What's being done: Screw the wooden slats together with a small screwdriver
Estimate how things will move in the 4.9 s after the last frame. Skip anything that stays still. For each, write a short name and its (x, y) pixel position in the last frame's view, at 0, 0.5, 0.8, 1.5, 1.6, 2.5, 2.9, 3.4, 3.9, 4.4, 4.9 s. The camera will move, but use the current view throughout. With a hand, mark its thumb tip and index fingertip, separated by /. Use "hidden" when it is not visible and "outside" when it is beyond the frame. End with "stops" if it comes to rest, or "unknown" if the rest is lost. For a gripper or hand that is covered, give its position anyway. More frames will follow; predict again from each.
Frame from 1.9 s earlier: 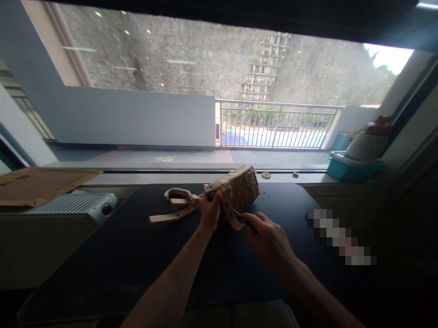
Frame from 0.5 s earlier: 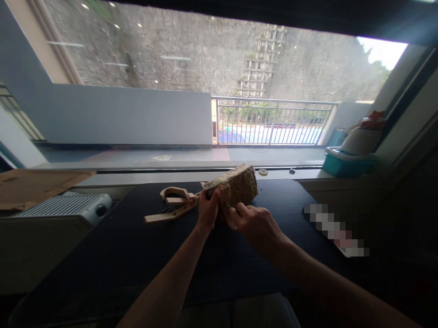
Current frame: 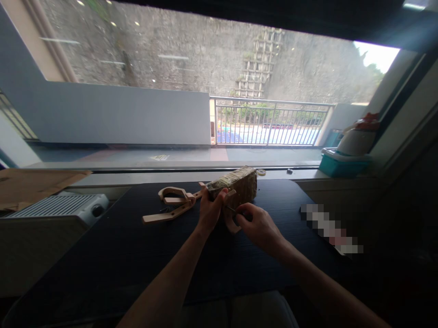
left hand: (226, 190)/(221, 186) (223, 189)/(218, 187) (223, 189)/(219, 185) (224, 190)/(218, 187) (223, 189)/(218, 187) (225, 190)/(219, 186) (223, 189)/(218, 186) (217, 187)/(214, 185) stops
right hand: (238, 216)/(235, 212) (242, 220)/(238, 220) (237, 218)/(233, 218) (243, 219)/(237, 221) (241, 218)/(237, 221) (236, 214)/(234, 216) (238, 218)/(231, 215) (237, 216)/(233, 200) (245, 214)/(235, 211) (242, 218)/(235, 209) (242, 211)/(238, 205)

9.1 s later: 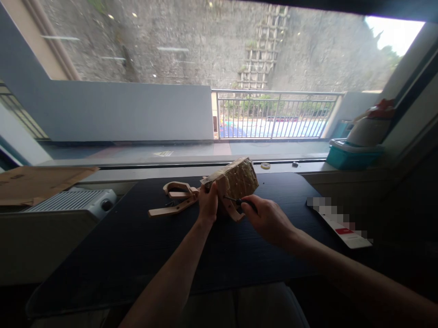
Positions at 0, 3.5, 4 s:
small black-handled screwdriver: (244, 202) (246, 215) (243, 216)
right hand: (245, 205)/(241, 203) (247, 220)/(242, 212) (253, 220)/(241, 217)

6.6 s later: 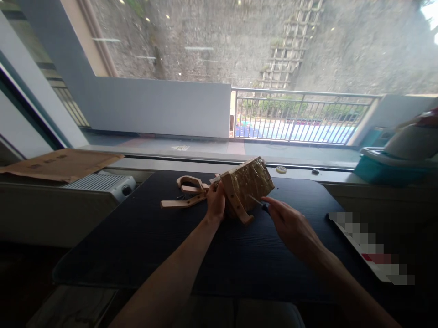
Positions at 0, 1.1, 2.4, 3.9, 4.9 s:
small black-handled screwdriver: (264, 205) (251, 205) (253, 206) (250, 206) (246, 210)
right hand: (270, 207)/(261, 198) (252, 210)/(249, 208) (251, 211)/(248, 204) (251, 212)/(246, 204) (260, 218)/(247, 211)

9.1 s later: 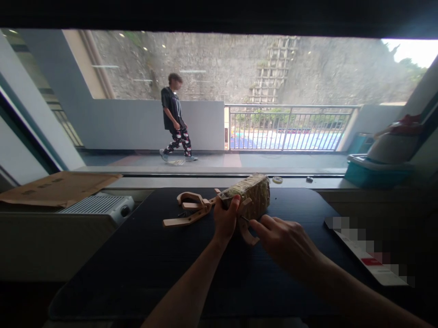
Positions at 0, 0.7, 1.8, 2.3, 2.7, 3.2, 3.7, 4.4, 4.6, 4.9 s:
right hand: (266, 231)/(252, 227) (262, 232)/(253, 218) (259, 225)/(253, 218) (268, 228)/(250, 217) (261, 225)/(254, 221) (267, 230)/(252, 220) (265, 232)/(252, 220) (262, 234)/(253, 216) (260, 230)/(250, 227) (258, 225)/(253, 222)

